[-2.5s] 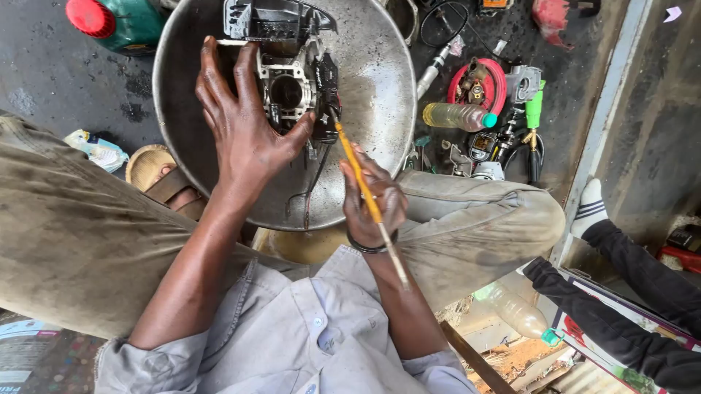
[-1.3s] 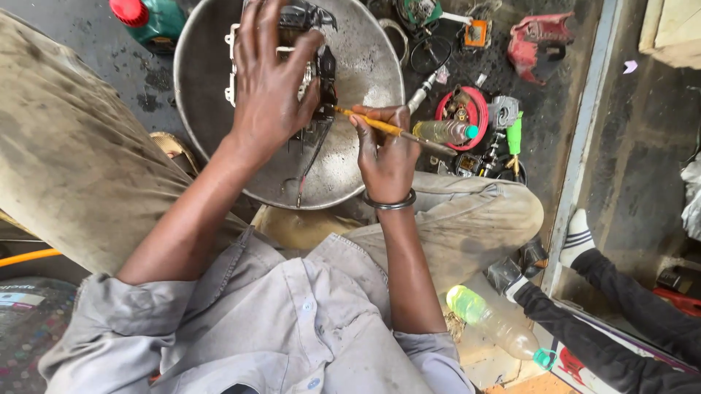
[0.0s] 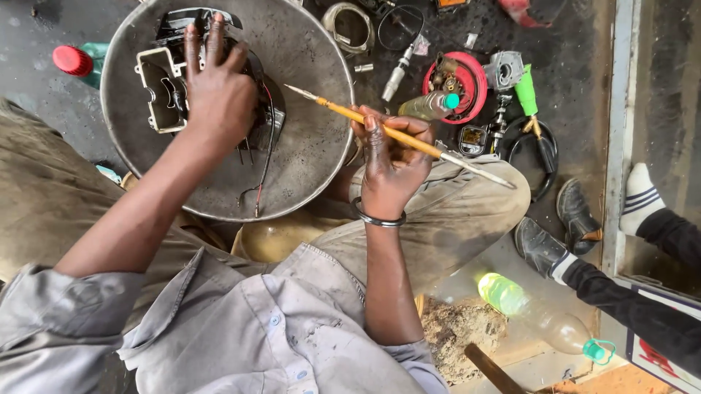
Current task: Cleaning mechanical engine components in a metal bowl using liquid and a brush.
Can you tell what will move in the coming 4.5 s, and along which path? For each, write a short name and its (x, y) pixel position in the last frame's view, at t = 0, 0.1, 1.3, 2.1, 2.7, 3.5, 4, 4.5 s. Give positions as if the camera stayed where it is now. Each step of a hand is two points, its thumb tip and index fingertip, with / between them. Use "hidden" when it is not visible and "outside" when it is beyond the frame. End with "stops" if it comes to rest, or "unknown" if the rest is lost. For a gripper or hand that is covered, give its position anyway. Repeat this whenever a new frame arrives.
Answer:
long thin yellow paintbrush: (396, 136) (394, 136) (391, 133) (344, 32) (349, 33) (352, 42) (356, 47) (353, 53)
left hand: (224, 106)/(235, 115) (229, 110)/(233, 120) (47, 65)/(19, 43) (255, 155)/(247, 52) stops
right hand: (372, 122)/(391, 123) (373, 121)/(392, 122) (364, 120)/(380, 117) (273, 81)/(282, 70) (268, 81)/(277, 69) (282, 87)/(286, 78) (279, 83)/(287, 73) (283, 90)/(287, 77)

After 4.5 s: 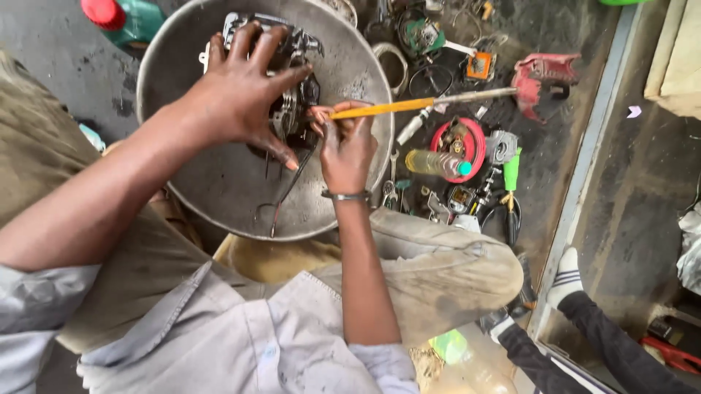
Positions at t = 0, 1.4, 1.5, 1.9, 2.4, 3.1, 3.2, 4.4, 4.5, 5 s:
small metal engine block: (266, 77) (263, 82) (267, 86) (269, 77) (282, 81) (282, 91) (285, 78) (287, 91) (287, 86) (283, 85)
long thin yellow paintbrush: (411, 105) (422, 78) (403, 51) (396, 4) (400, 18) (434, 53) (435, 48) (446, 83) (437, 80) (400, 33)
left hand: (284, 171)/(306, 68) (290, 170)/(308, 64) (295, 168)/(312, 66) (307, 165)/(320, 60) (319, 164)/(329, 63) (319, 167)/(334, 69) (322, 166)/(336, 62) (319, 168)/(332, 67) (321, 169)/(331, 68) (316, 165)/(332, 45)
right hand: (329, 114)/(339, 104) (336, 78)/(344, 72) (330, 74)/(343, 64) (343, 60)/(353, 40) (348, 72)/(359, 54) (366, 75)/(377, 66) (357, 85)/(371, 65) (357, 90)/(375, 86) (351, 95)/(368, 89) (349, 71)/(359, 57)

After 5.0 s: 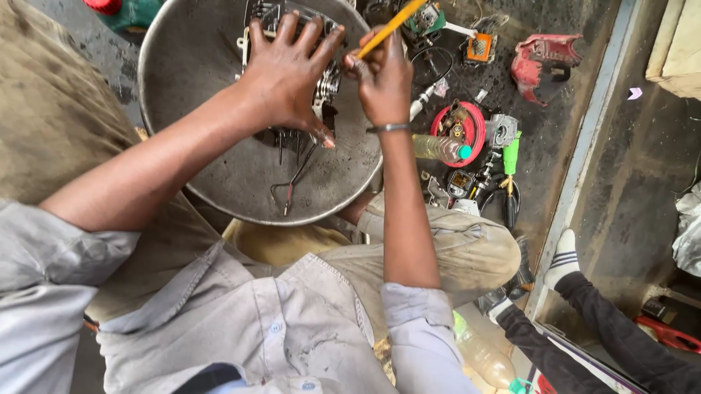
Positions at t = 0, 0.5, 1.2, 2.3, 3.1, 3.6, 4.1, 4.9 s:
small metal engine block: (290, 68) (292, 68) (292, 69) (290, 68) (282, 83) (276, 94) (279, 80) (285, 77)
long thin yellow paintbrush: (405, 13) (414, 17) (418, 28) (417, 40) (418, 119) (437, 131) stops
short wide brush with metal band: hidden hidden hidden hidden hidden (318, 129) (361, 102) (350, 74)
left hand: (323, 148)/(338, 27) (324, 148)/(339, 27) (326, 151)/(340, 29) (326, 145)/(342, 26) (308, 129)/(297, 20) (277, 118)/(268, 38) (300, 140)/(298, 32) (322, 137)/(327, 35)
right hand: (354, 54)/(364, 38) (358, 46)/(367, 39) (362, 59)/(365, 36) (360, 77)/(364, 55) (403, 156)/(407, 142) (371, 112)/(369, 101) (345, 114)/(361, 93) (349, 69)/(348, 48)

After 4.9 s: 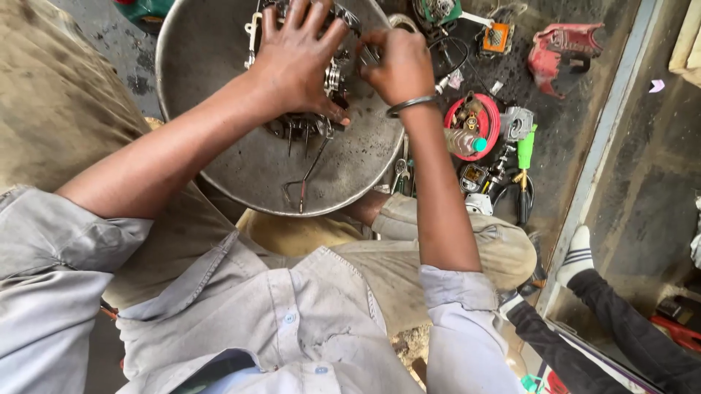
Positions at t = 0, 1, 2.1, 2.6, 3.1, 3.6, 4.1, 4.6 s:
short wide brush with metal band: (367, 57) (373, 85) (345, 85) (340, 90) (334, 102) (334, 101) (350, 94) (345, 85)
right hand: (365, 52)/(365, 30) (364, 95)/(369, 69) (345, 78)/(361, 61) (336, 83)/(346, 62) (337, 94)/(338, 80) (339, 90)/(341, 80) (357, 86)/(367, 66) (345, 96)/(352, 83)

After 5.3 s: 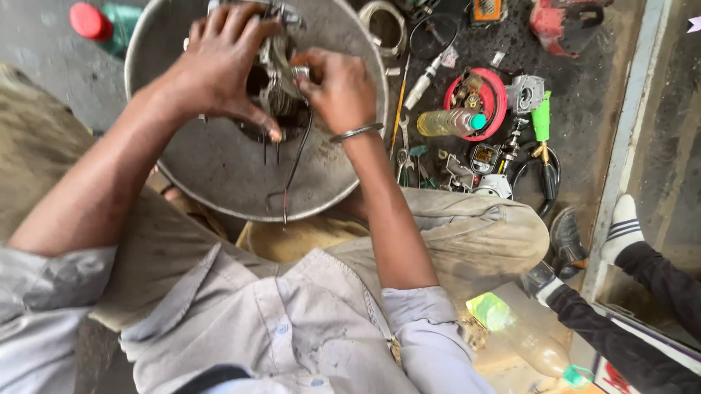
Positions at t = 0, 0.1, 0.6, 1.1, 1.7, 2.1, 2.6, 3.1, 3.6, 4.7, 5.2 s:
small metal engine block: (252, 71) (253, 63) (249, 68) (242, 72) (249, 71) (253, 76) (252, 73) (273, 87) (270, 86) (272, 76) (266, 78)
short wide brush with metal band: (289, 72) (299, 50) (297, 73) (288, 47) (292, 55) (293, 60) (356, 68) (333, 99) (312, 116) (301, 99) (288, 127)
left hand: (272, 139)/(275, 18) (269, 138)/(274, 19) (267, 138)/(275, 10) (249, 30)/outside (247, 15)/outside (251, 21)/(227, 0) (269, 39)/(220, 1) (310, 55)/(257, 11) (316, 32)/(283, 16) (282, 33)/outside (275, 31)/(251, 6)
right hand: (306, 54)/(308, 38) (307, 59)/(302, 45) (301, 63)/(293, 44) (289, 41)/(282, 26) (300, 54)/(292, 37) (296, 50)/(289, 38) (348, 71)/(348, 57) (338, 101)/(341, 86) (325, 119)/(321, 97) (326, 109)/(312, 87) (312, 132)/(295, 110)

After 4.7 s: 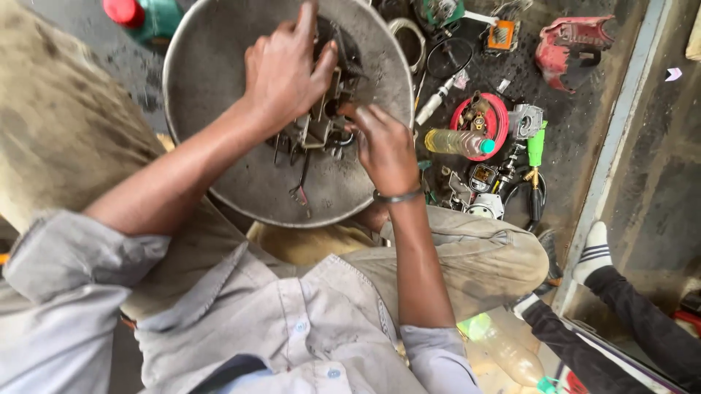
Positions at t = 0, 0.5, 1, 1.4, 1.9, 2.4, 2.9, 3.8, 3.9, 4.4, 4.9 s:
small metal engine block: (318, 88) (313, 89) (310, 92) (313, 89) (309, 88) (306, 86) (302, 73) (296, 80) (296, 77) (292, 78) (293, 84)
short wide brush with metal band: (343, 113) (326, 138) (329, 127) (325, 132) (320, 129) (413, 123) (372, 98) (353, 98) stops
clear bottle of yellow liquid with teal cap: (458, 142) (458, 142) (458, 142) (458, 142) (458, 142) (458, 142) (458, 142) (515, 93) (625, 36) outside (484, 4)
left hand: (335, 48)/(309, 7) (330, 46)/(310, 19) (318, 50)/(299, 23) (318, 53)/(301, 24) (316, 51)/(297, 34) (308, 29)/(296, 37) (288, 19)/outside (274, 7)/(277, 15) (277, 6)/(279, 11) (288, 13)/outside (302, 12)/outside
right hand: (365, 126)/(357, 103) (348, 145)/(338, 123) (333, 138)/(334, 118) (328, 136)/(329, 119) (323, 137)/(322, 118) (422, 114)/(431, 97) (382, 97)/(396, 77) (510, 125)/(533, 109) (556, 75)/(607, 49) outside outside

